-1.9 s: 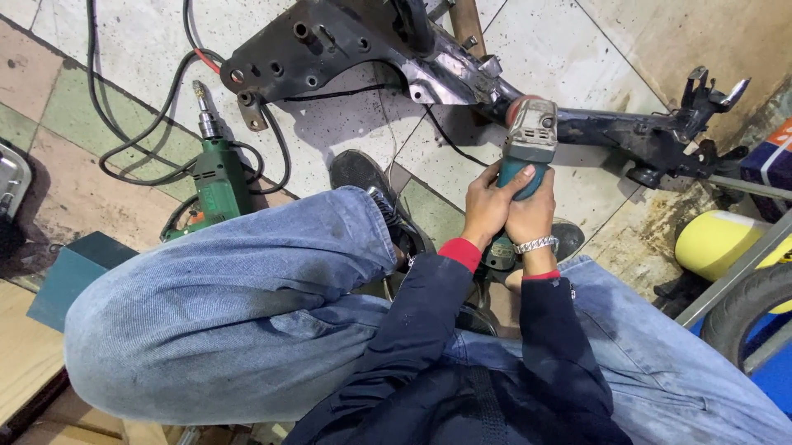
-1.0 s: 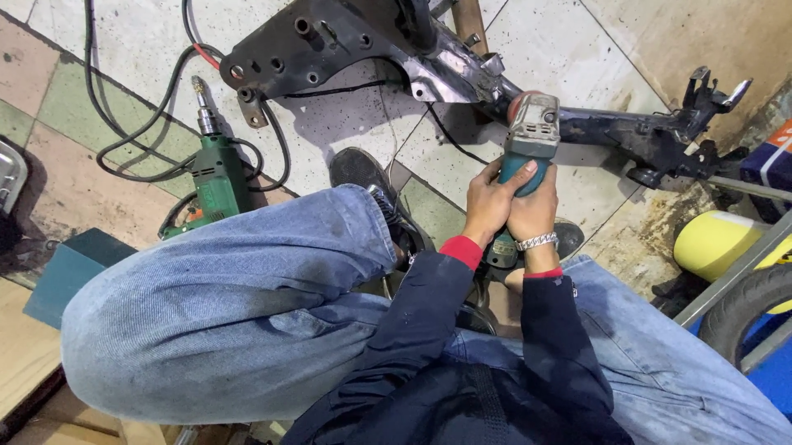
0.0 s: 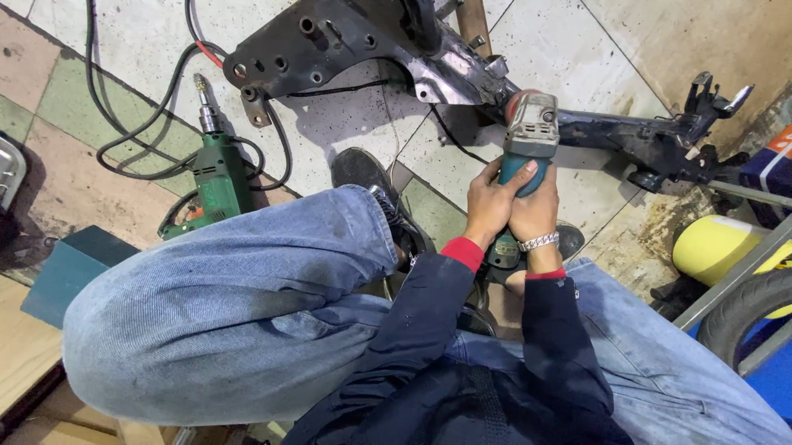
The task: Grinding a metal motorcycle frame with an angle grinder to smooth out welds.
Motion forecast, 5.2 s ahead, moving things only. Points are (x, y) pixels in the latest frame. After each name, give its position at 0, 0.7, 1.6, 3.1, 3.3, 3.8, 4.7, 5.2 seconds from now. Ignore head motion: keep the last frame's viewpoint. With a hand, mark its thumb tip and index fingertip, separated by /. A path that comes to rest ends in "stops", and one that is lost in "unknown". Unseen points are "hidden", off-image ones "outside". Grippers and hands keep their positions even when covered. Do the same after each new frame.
left hand: (537, 164)/(512, 158) (538, 161)/(513, 154) (535, 166)/(510, 159) (534, 165)/(511, 159) (530, 161)/(510, 157) (523, 155)/(503, 153) (529, 169)/(509, 163) (528, 169)/(509, 162)

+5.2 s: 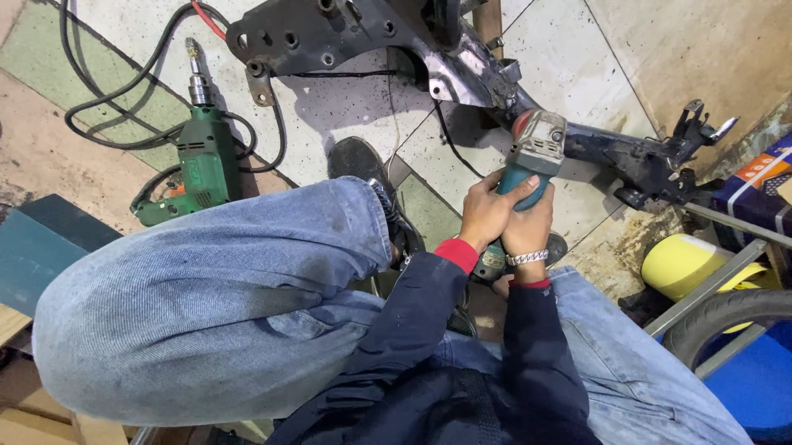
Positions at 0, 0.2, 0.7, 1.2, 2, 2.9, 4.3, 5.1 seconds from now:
left hand: (534, 183)/(511, 172) (536, 182)/(513, 173) (537, 180)/(516, 172) (544, 171)/(522, 163) (541, 179)/(518, 171) (535, 184)/(514, 174) (534, 180)/(510, 169) (534, 177)/(510, 169)

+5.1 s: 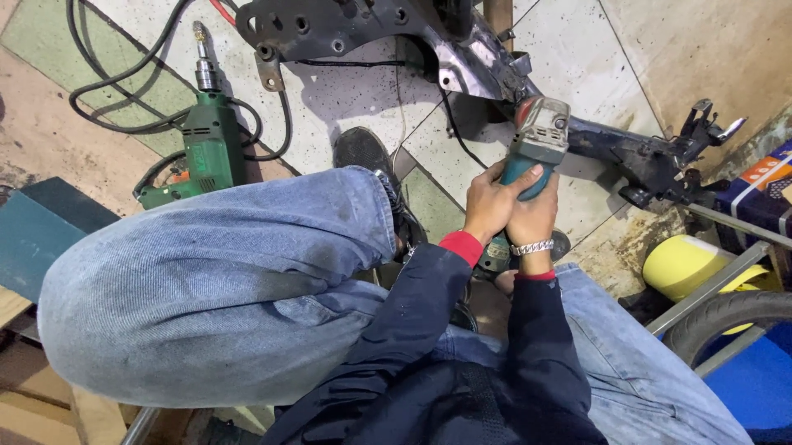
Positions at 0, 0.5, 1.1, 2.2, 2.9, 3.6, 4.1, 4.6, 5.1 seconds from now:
teal and silver angle grinder: (532, 166) (530, 166) (531, 166) (559, 186) (564, 180) stops
left hand: (541, 171)/(516, 164) (542, 172)/(516, 164) (540, 172)/(516, 164) (579, 193)/(545, 181) (582, 182)/(545, 171) (579, 182)/(544, 171) stops
right hand: (517, 166)/(531, 173) (517, 167)/(529, 174) (510, 170)/(531, 176) (534, 195)/(555, 196) (540, 186)/(558, 190) (542, 180)/(563, 186) stops

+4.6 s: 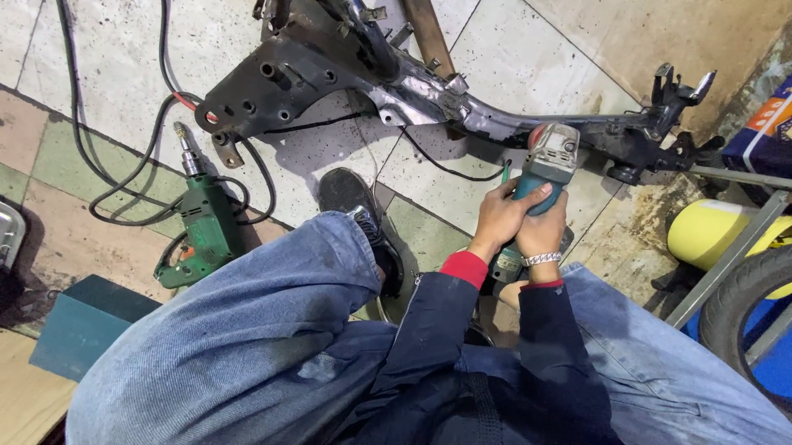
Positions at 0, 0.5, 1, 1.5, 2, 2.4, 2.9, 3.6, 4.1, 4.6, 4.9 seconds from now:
teal and silver angle grinder: (541, 184) (541, 185) (539, 184) (541, 184) (539, 186) (537, 186) (534, 186) (531, 186) (529, 187) stops
left hand: (548, 189)/(522, 181) (546, 189)/(520, 182) (547, 189)/(522, 182) (548, 188)/(522, 181) (546, 189)/(522, 182) (543, 190)/(519, 181) (540, 189)/(515, 181) (538, 190)/(513, 183) (535, 191)/(511, 183) stops
right hand: (521, 188)/(542, 192) (522, 190)/(541, 195) (518, 192)/(541, 193) (518, 190)/(541, 192) (517, 193)/(540, 195) (517, 192)/(538, 194) (515, 192)/(537, 194) (514, 190)/(533, 194) (510, 193)/(529, 195) stops

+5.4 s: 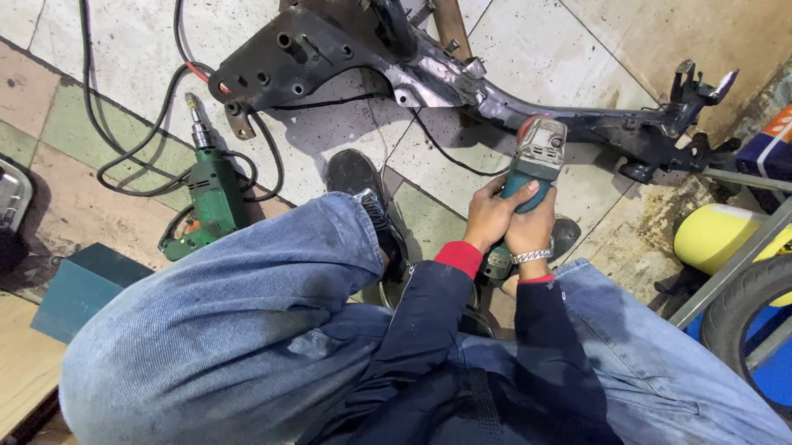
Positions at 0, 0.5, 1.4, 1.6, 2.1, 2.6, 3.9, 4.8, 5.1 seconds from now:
teal and silver angle grinder: (530, 182) (523, 183) (545, 174) (548, 175) (547, 171) (539, 174) (535, 172) (531, 174) (525, 174)
left hand: (536, 186)/(514, 177) (533, 188)/(509, 179) (552, 175)/(525, 170) (556, 179)/(528, 173) (552, 176)/(526, 170) (546, 177)/(520, 169) (541, 175)/(516, 169) (537, 179)/(512, 171) (533, 179)/(508, 171)
right hand: (505, 187)/(531, 189) (503, 191)/(525, 191) (519, 182)/(544, 184) (519, 183)/(543, 185) (521, 178)/(543, 182) (518, 178)/(540, 184) (510, 181)/(536, 183) stops

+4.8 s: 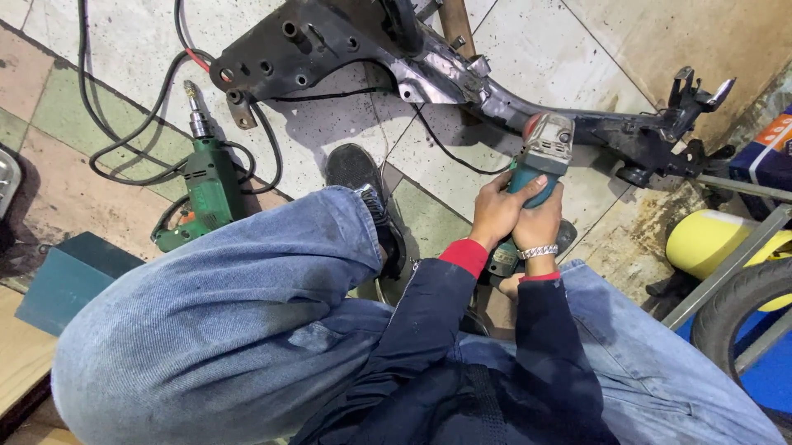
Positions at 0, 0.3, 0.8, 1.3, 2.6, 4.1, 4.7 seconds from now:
teal and silver angle grinder: (537, 176) (531, 176) (519, 177) (514, 175) (507, 175) (514, 193) (505, 196)
left hand: (544, 180)/(518, 172) (540, 180)/(514, 172) (530, 180)/(509, 172) (524, 179)/(504, 171) (514, 181)/(495, 171) (532, 201)/(508, 178) (538, 209)/(506, 176)
right hand: (514, 184)/(537, 186) (511, 183)/(532, 186) (501, 187)/(523, 184) (495, 183)/(518, 181) (486, 183)/(511, 182) (505, 197)/(504, 191) (480, 194)/(482, 190)

